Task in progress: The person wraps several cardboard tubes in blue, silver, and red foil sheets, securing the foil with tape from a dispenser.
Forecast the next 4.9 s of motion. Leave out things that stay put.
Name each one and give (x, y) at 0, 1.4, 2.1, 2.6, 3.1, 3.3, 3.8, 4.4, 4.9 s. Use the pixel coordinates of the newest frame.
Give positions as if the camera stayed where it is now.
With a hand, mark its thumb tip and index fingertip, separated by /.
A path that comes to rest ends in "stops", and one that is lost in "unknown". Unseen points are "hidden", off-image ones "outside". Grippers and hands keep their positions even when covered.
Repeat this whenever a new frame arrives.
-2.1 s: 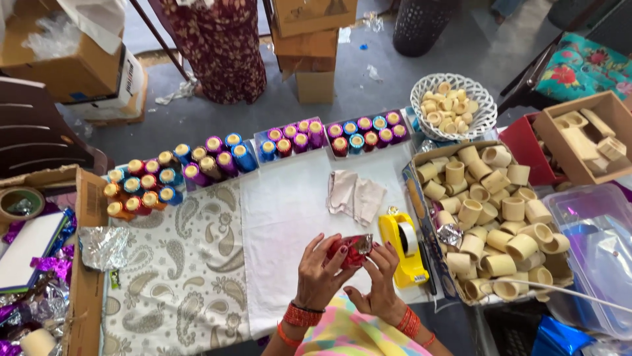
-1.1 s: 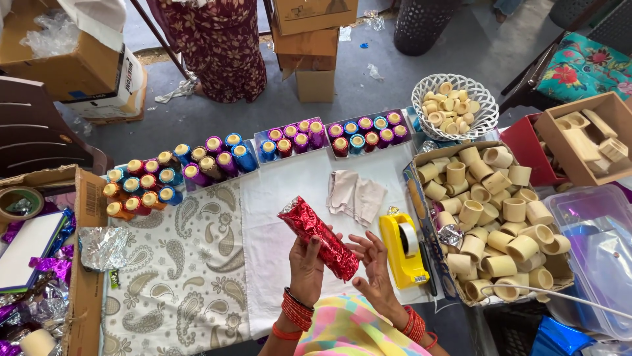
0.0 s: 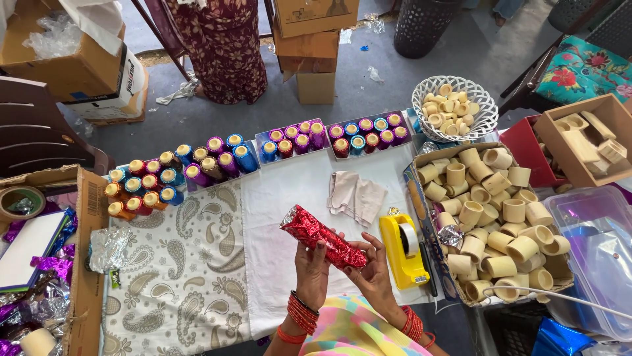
left hand: (322, 242)/(319, 226) (340, 252)/(333, 236) (348, 258)/(332, 235) (338, 248)/(330, 230) (327, 240)/(339, 234) (331, 241)/(336, 235) (339, 245)/(340, 237) (343, 250)/(344, 243) (342, 248)/(345, 241)
right hand: (346, 268)/(363, 233) (353, 258)/(357, 235) (356, 254)/(357, 236) (365, 249)/(366, 230) (354, 263)/(363, 239) (356, 253)/(361, 237) (357, 245)/(385, 226) (362, 246)/(366, 236) (363, 242)/(368, 234)

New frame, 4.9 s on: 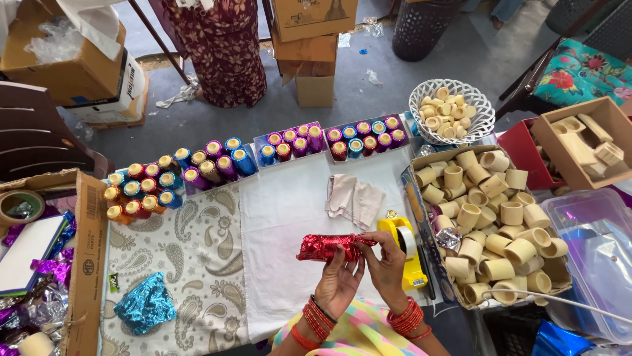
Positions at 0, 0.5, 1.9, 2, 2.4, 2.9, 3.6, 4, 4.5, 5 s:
red foil-wrapped tube: (332, 247) (327, 248) (318, 252) (313, 256) (293, 264) (296, 263) (293, 265) (295, 268) stops
left hand: (340, 252)/(343, 244) (340, 251)/(343, 242) (333, 257)/(333, 249) (328, 260)/(329, 251) (307, 267)/(308, 260) (310, 266)/(311, 259) (306, 267)/(309, 262) (309, 271)/(310, 265) stops
right hand: (360, 246)/(365, 238) (358, 249)/(360, 238) (438, 229)/(442, 217) (457, 226)/(461, 216) (490, 240)/(491, 233) (474, 240)/(474, 234) (431, 272)/(430, 267) (417, 268)/(418, 265) (421, 272)/(418, 274) (417, 285)/(416, 283)

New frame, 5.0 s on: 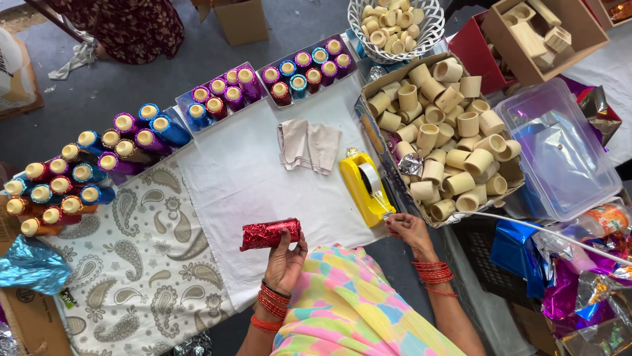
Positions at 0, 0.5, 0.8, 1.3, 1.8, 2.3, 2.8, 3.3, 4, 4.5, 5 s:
red foil-wrapped tube: (271, 234) (272, 234) (272, 234) (273, 232) (284, 222) (284, 224) (285, 224) (283, 224) (283, 221) stops
piece of clear tape: (386, 211) (396, 222) (395, 217) (394, 217) (356, 230) (316, 236) (312, 235) hidden hidden hidden hidden
left hand: (285, 234)/(285, 227) (287, 235)/(286, 227) (288, 235)/(287, 227) (288, 233)/(287, 224) (287, 228)/(304, 208) (292, 227)/(304, 215) (298, 227)/(305, 217) (293, 225)/(302, 218) (298, 224)/(303, 214) (301, 226)/(307, 213) (298, 223)/(302, 211)
right hand: (390, 221)/(390, 219) (393, 222)/(401, 218) (391, 220)/(399, 215) (392, 220)/(401, 214) (361, 226)/(358, 222) (332, 242)/(320, 236) (328, 243)/(318, 236) (331, 242)/(319, 236) (327, 242)/(314, 237) (325, 238)/(312, 233) (317, 235)/(317, 209)

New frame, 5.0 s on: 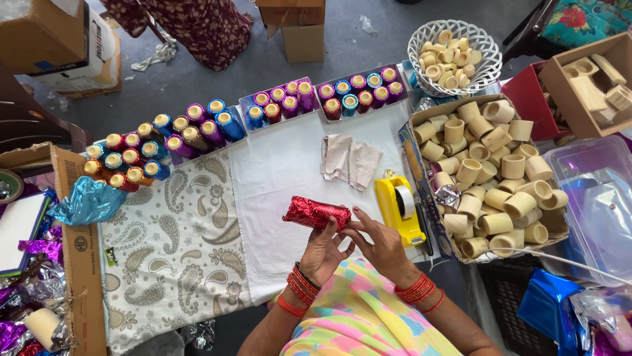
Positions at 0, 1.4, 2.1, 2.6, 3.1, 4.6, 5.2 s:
red foil-wrapped tube: (318, 214) (329, 218) (319, 216) (339, 226) (355, 231) (351, 230) (347, 234)
left hand: (331, 222)/(335, 213) (341, 227)/(348, 217) (333, 221)/(333, 214) (360, 239)/(339, 211) (356, 239)/(339, 211) (359, 241)/(346, 214) (366, 245)/(351, 228)
right hand: (348, 235)/(355, 209) (353, 240)/(366, 199) (340, 254)/(367, 208) (341, 249)/(356, 197) (350, 245)/(367, 198) (365, 232)/(357, 224) (365, 243)/(359, 226)

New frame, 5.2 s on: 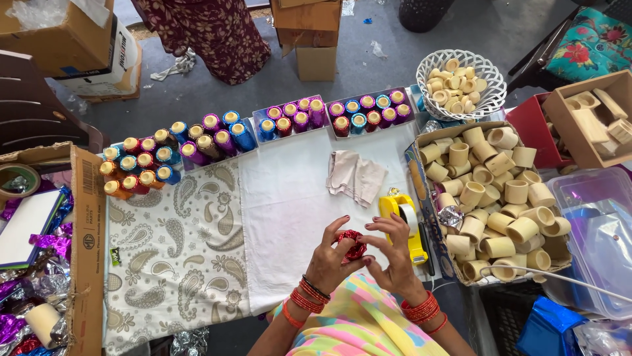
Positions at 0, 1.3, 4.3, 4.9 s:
red foil-wrapped tube: (350, 245) (349, 238) (302, 239) (330, 200)
small round wooden cap: hidden hidden (443, 76) (361, 175)
left hand: (368, 258)/(354, 240) (361, 249)/(344, 224) (317, 241)/(299, 227) (347, 212)/(326, 186)
right hand: (367, 255)/(363, 238) (357, 249)/(357, 232) (441, 80)/(448, 77) (374, 173)/(360, 162)

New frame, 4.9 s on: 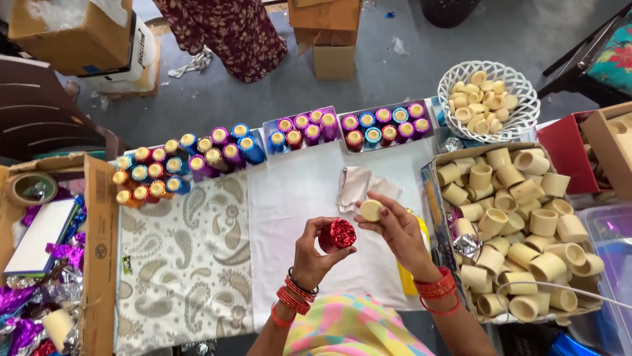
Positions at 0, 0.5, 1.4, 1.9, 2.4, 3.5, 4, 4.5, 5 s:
red foil-wrapped tube: (337, 235) (336, 269) (336, 277) (336, 275) (335, 273) (350, 287) (353, 287) stops
small round wooden cap: (371, 211) (354, 266) (357, 278) (356, 277) (355, 275) (358, 287) (361, 288) (364, 288) (359, 284)
left hand: (355, 250)/(333, 220) (355, 290)/(343, 251) (354, 301)/(347, 259) (354, 298)/(346, 257) (355, 297)/(346, 255) (342, 310)/(354, 263) (352, 311)/(358, 266) (356, 307)/(361, 267) (347, 309)/(356, 265)
right hand: (385, 210)/(371, 195) (362, 281)/(353, 261) (366, 290)/(357, 273) (365, 288)/(355, 272) (365, 285)/(356, 273) (369, 282)/(365, 271) (369, 287)/(366, 278) (369, 285)/(369, 277) (375, 271)/(370, 258)

